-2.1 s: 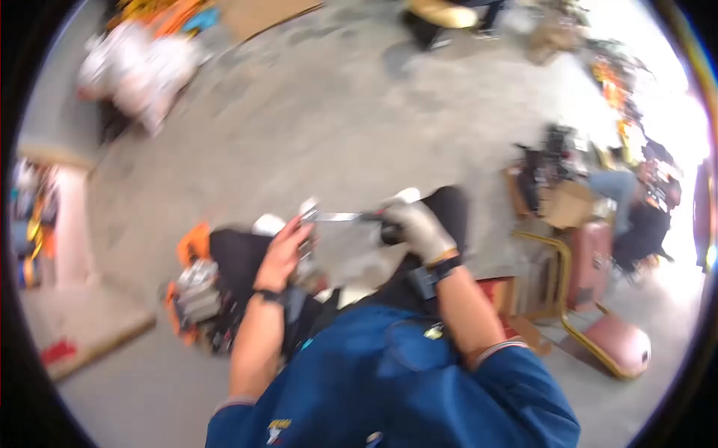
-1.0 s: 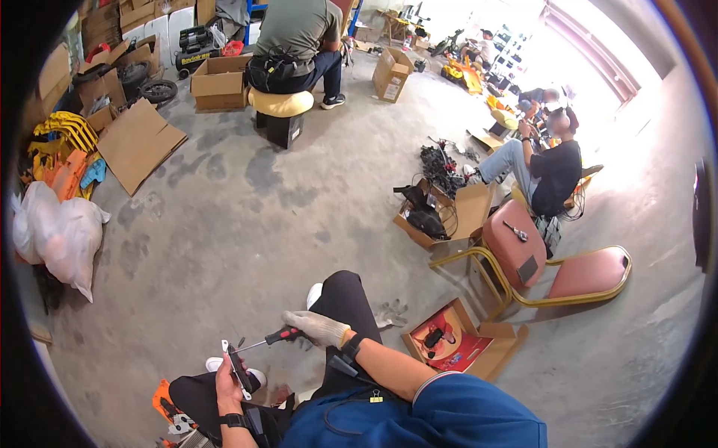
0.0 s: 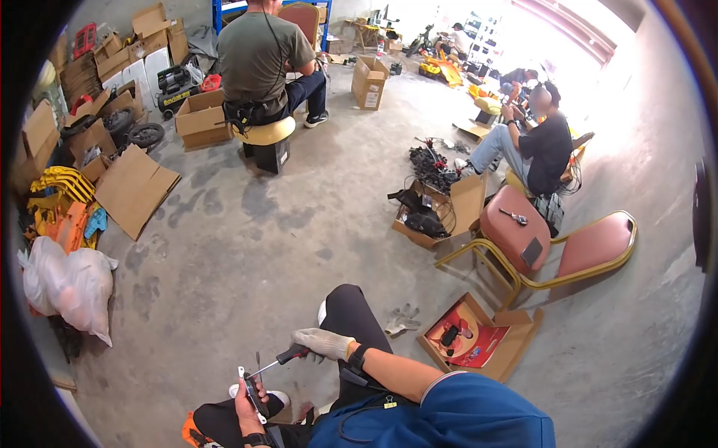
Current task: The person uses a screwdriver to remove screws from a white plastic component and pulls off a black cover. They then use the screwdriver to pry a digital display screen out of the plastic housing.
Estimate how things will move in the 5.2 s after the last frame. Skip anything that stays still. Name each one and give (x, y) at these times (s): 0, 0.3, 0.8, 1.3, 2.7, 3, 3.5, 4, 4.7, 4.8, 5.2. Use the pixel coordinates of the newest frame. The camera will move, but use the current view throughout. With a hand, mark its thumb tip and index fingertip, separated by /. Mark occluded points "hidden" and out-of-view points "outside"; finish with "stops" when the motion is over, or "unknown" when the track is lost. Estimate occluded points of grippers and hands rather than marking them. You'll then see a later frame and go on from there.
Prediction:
right hand: (294, 340)/(295, 349) (292, 338)/(293, 347) (294, 346)/(294, 347) (293, 342)/(294, 348) (286, 335)/(284, 338) (288, 333)/(285, 337) (290, 344)/(289, 348) (292, 341)/(292, 352) (292, 338)/(291, 343) stops

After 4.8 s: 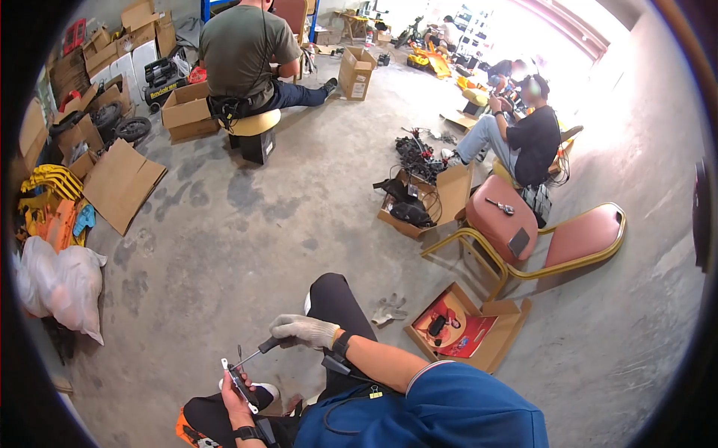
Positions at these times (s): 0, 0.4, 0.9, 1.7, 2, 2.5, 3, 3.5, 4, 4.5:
screwdriver with black and red handle: (266, 346) (266, 348) (266, 349) (262, 349) (265, 349) (257, 331) (232, 352) (229, 359) stops
left hand: (222, 370)/(237, 369) (221, 371)/(238, 369) (221, 371)/(238, 369) (225, 369)/(239, 367) (226, 370)/(240, 367) (226, 368)/(238, 367) (228, 368)/(240, 365) (233, 369)/(240, 368) stops
right hand: (276, 327)/(274, 332) (276, 329)/(271, 334) (278, 326)/(275, 331) (275, 334)/(271, 332) (276, 332)/(273, 335) (270, 329)/(266, 334) (234, 373)/(234, 365) stops

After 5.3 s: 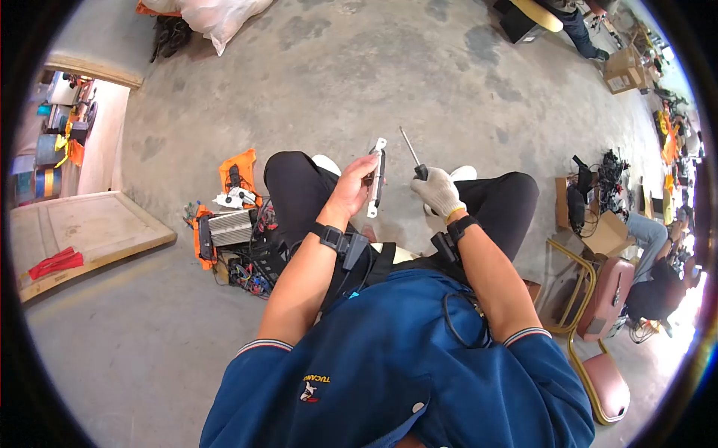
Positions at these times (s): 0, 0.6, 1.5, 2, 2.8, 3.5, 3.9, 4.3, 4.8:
screwdriver with black and red handle: (420, 168) (443, 162) (441, 162) (442, 163) (432, 164) (424, 169) (423, 169) (427, 166) (433, 163)
white plastic component with black cover: (377, 178) (387, 182) (403, 191) (407, 192) (400, 190) (397, 177) (397, 179) (399, 176) (393, 172)
left hand: (371, 159)/(379, 159) (380, 171)/(391, 161) (388, 182)/(397, 174) (397, 187)/(406, 175) (397, 194)/(398, 177) (392, 178)/(387, 164) (393, 181)/(390, 162) (384, 162)/(404, 169) (385, 164)/(401, 167)
right hand: (414, 181)/(420, 180) (428, 167)/(427, 162) (424, 169)/(421, 169) (428, 169)/(426, 175) (417, 166)/(418, 174) (408, 173)/(407, 173) (407, 177)/(406, 175) (410, 174)/(405, 171) (414, 173)/(425, 168)

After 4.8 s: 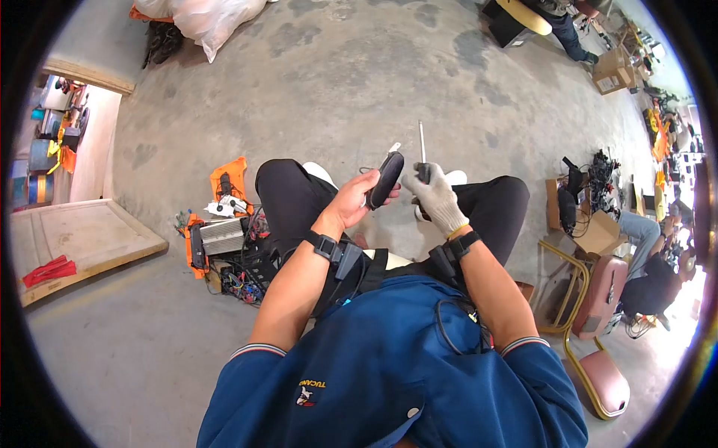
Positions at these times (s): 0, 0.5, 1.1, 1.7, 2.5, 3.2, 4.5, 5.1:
screwdriver with black and red handle: (424, 169) (438, 174) (432, 189) (429, 186) (425, 190) (432, 189) (425, 187) (426, 185)
white plastic component with black cover: (385, 179) (376, 172) (372, 172) stops
left hand: (376, 171)/(393, 174) (361, 163)/(384, 166) (363, 166)/(375, 162) (368, 169)/(375, 163) (359, 169)/(366, 165) (364, 174)/(368, 166) stops
right hand: (406, 180)/(416, 174) (443, 192)/(444, 170) (463, 190)/(454, 182) (452, 191)/(448, 183) (455, 187)/(447, 200) (463, 183)/(446, 192) (456, 185)/(447, 183) (453, 187)/(446, 183)

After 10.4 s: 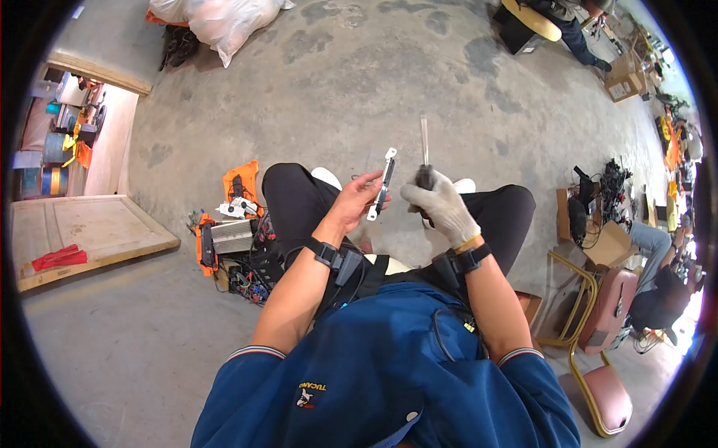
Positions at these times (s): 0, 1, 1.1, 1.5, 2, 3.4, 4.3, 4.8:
screwdriver with black and red handle: (425, 172) (393, 175) (393, 176) (394, 176) (419, 172) (432, 165) (427, 186) (447, 187)
right hand: (407, 189)/(409, 187) (388, 190)/(395, 181) (388, 191)/(395, 183) (388, 191)/(395, 183) (404, 185)/(405, 180) (421, 172)/(427, 171) (439, 196)/(426, 192) (470, 192)/(461, 188)

